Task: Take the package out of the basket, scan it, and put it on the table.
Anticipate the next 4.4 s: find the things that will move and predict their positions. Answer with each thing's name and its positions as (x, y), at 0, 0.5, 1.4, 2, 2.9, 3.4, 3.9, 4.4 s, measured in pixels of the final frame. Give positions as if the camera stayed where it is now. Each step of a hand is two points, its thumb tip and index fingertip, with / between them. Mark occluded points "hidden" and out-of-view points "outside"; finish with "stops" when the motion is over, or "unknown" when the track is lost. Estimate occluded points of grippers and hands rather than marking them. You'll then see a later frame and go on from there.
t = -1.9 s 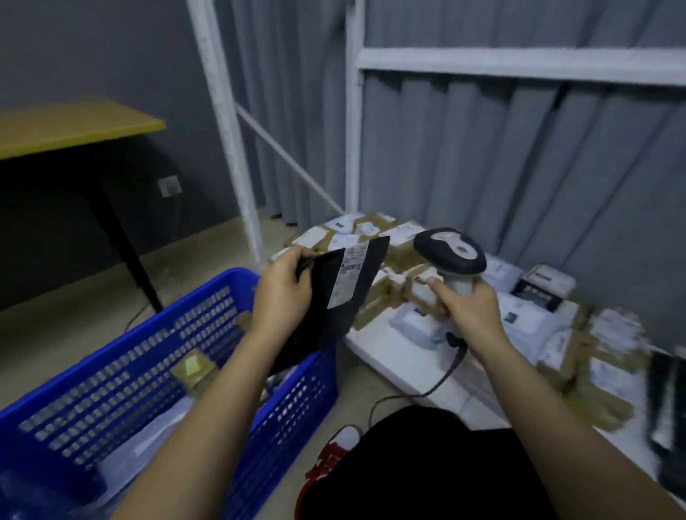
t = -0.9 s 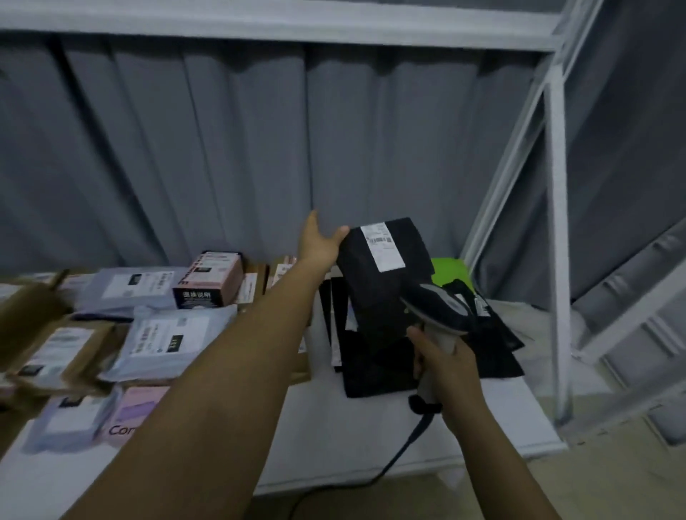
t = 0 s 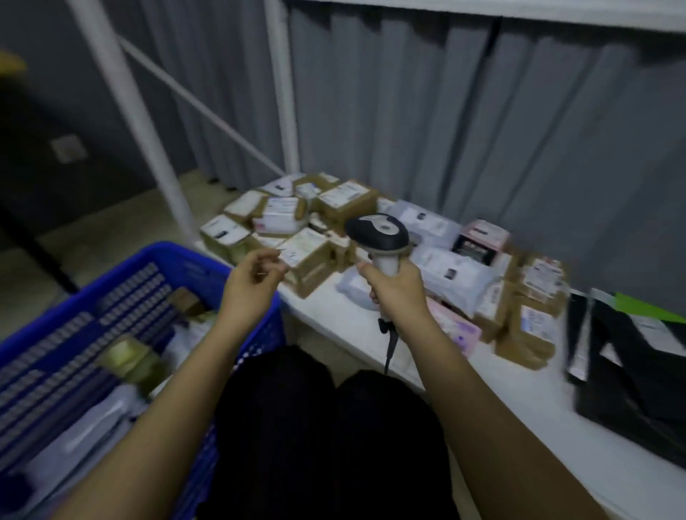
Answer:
handheld barcode scanner: (382, 249) (179, 292) (184, 291) (178, 291) (227, 304) (222, 297) (222, 295) (252, 271)
yellow-taped cardboard box: (133, 360) (133, 360) (117, 351) (116, 357) (162, 336) (137, 311) (135, 318) (157, 285)
left hand: (282, 268)/(282, 255) (119, 396)/(120, 392) (161, 346)/(130, 349) (118, 378)/(86, 386) (122, 333)/(151, 335) (137, 326)/(116, 319) (138, 331)/(120, 315) (158, 300)/(136, 286)
right hand: (361, 263)/(370, 268) (168, 312)/(179, 304) (176, 294)/(179, 299) (173, 296)/(175, 297) (208, 321)/(226, 304) (205, 314)/(216, 307) (202, 317)/(222, 318) (232, 288)/(248, 297)

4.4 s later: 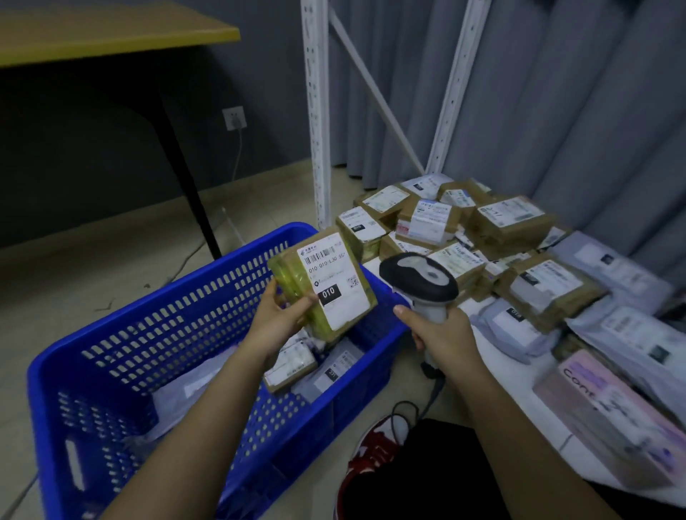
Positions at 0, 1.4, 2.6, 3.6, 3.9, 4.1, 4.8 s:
handheld barcode scanner: (424, 294) outside (626, 303) (320, 296) (314, 297) (322, 301) (392, 269)
yellow-taped cardboard box: (324, 283) (645, 272) (646, 297) stops
flat brown cardboard box: (289, 365) (289, 365) (289, 365) (289, 365) (295, 361) (297, 362) (325, 285)
left hand: (314, 295)/(294, 272) (666, 237)/(678, 260) (527, 264)/(534, 257) (285, 377)/(270, 366) (301, 379)/(276, 352) (297, 381)/(275, 344) (339, 303)/(301, 285)
right hand: (397, 306)/(414, 322) outside (592, 306)/(596, 314) (309, 314)/(319, 316) (309, 312)/(315, 314) (314, 313)/(321, 319) (374, 283)/(382, 286)

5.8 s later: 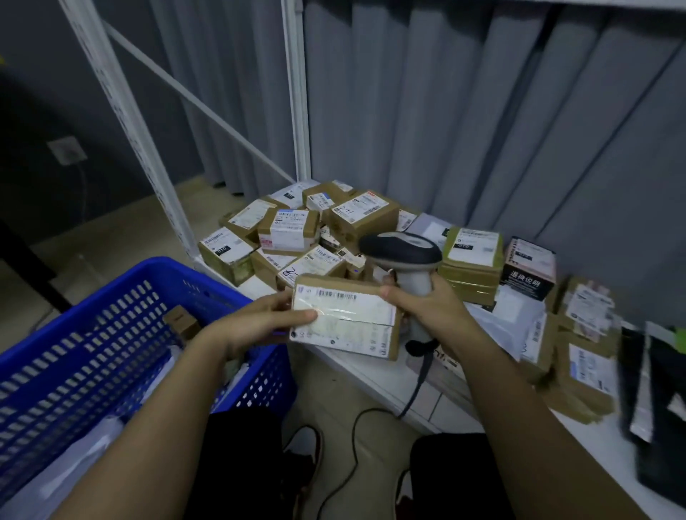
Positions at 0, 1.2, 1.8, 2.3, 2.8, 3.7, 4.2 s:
handheld barcode scanner: (408, 268) (462, 262) (471, 255) (310, 283) (214, 296) (220, 298) (378, 245)
flat brown cardboard box: (345, 317) (337, 277) (407, 231) stops
small taped box with white label: (210, 361) (210, 361) (210, 361) (210, 361) (210, 361) (186, 346) (308, 256)
left hand: (321, 316)/(318, 302) (328, 277)/(316, 278) (385, 263)/(366, 254) (207, 339)/(204, 334) (201, 377)/(188, 377) (198, 349)/(182, 374) (323, 287)/(276, 265)
right hand: (378, 290)/(387, 279) (431, 265)/(438, 278) (440, 256)/(450, 270) (291, 299)/(307, 310) (203, 314)/(216, 315) (214, 314)/(225, 315) (338, 251)/(354, 248)

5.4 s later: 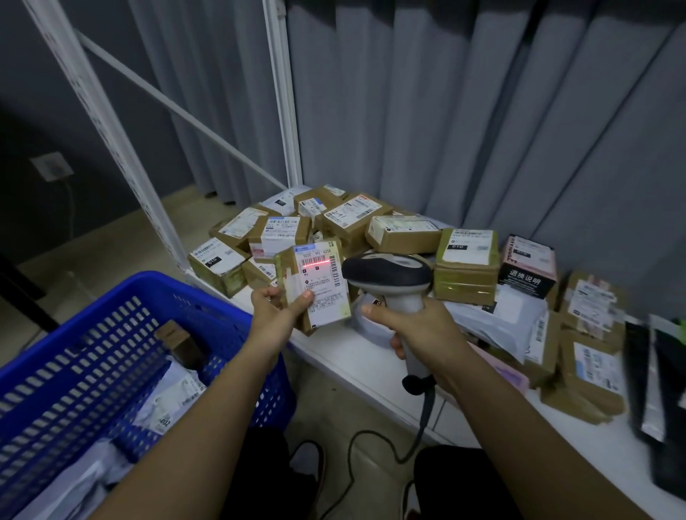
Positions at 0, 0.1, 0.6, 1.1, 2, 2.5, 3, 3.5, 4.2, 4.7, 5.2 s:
handheld barcode scanner: (397, 293) (397, 291) (445, 283) (443, 294) (264, 328) (186, 407) (102, 444) (126, 446) (140, 365) (283, 264) (428, 275)
small taped box with white label: (314, 284) (317, 285) (348, 330) (358, 337) stops
grey poly mailer: outside outside outside outside outside outside outside outside (98, 413) (207, 308) (308, 265)
blue plastic basket: (129, 402) (129, 402) (129, 402) (129, 402) (38, 496) outside (41, 511) stops
left hand: (310, 294)/(282, 287) (313, 295)/(284, 288) (335, 321)/(325, 338) (355, 348)/(346, 347) (208, 427)/(196, 412) outside/(186, 512) outside outside/(70, 514) (57, 433)/(54, 441) (158, 323)/(163, 322) (288, 311)/(303, 311)
right hand: (364, 305)/(376, 311) (365, 305)/(376, 310) (414, 288)/(427, 301) (416, 298)/(430, 308) (257, 344)/(266, 342) (184, 424)/(197, 414) (99, 462)/(117, 460) (116, 461)/(130, 467) (127, 384)/(139, 378) (230, 269)/(275, 269) (380, 296)/(400, 281)

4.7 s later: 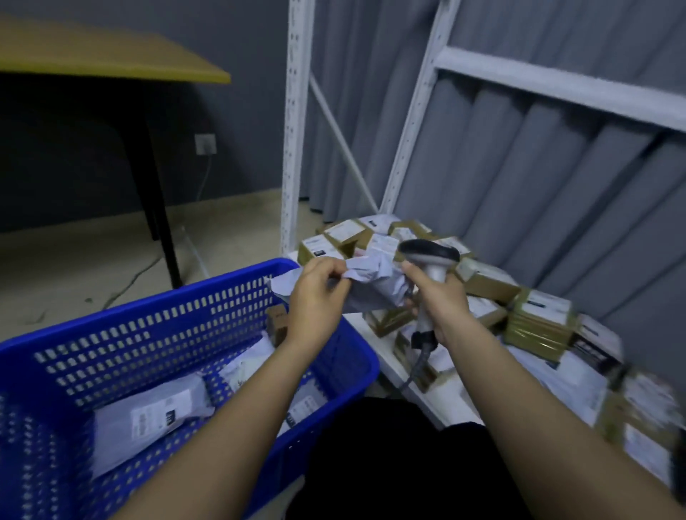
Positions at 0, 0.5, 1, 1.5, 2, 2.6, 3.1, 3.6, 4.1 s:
handheld barcode scanner: (431, 267) (540, 306) (524, 312) (496, 314) (500, 314) (512, 300) (453, 293) (327, 310) (302, 310)
grey poly mailer: (359, 281) (454, 276) (444, 285) (406, 267) (398, 272) (423, 262) (419, 278) stops
left hand: (344, 278)/(346, 278) (445, 295)/(464, 297) (436, 290)/(419, 283) (403, 292)/(383, 273) (394, 291)/(379, 275) (427, 263)/(416, 267) (366, 289)/(364, 285) (241, 391)/(236, 390) (291, 363)/(270, 363)
right hand: (401, 258)/(415, 269) (503, 309)/(511, 306) (493, 319)/(509, 309) (473, 319)/(474, 318) (476, 315)/(479, 316) (491, 297)/(491, 307) (434, 296)/(438, 303) (316, 326)/(326, 326) (294, 319)/(302, 322)

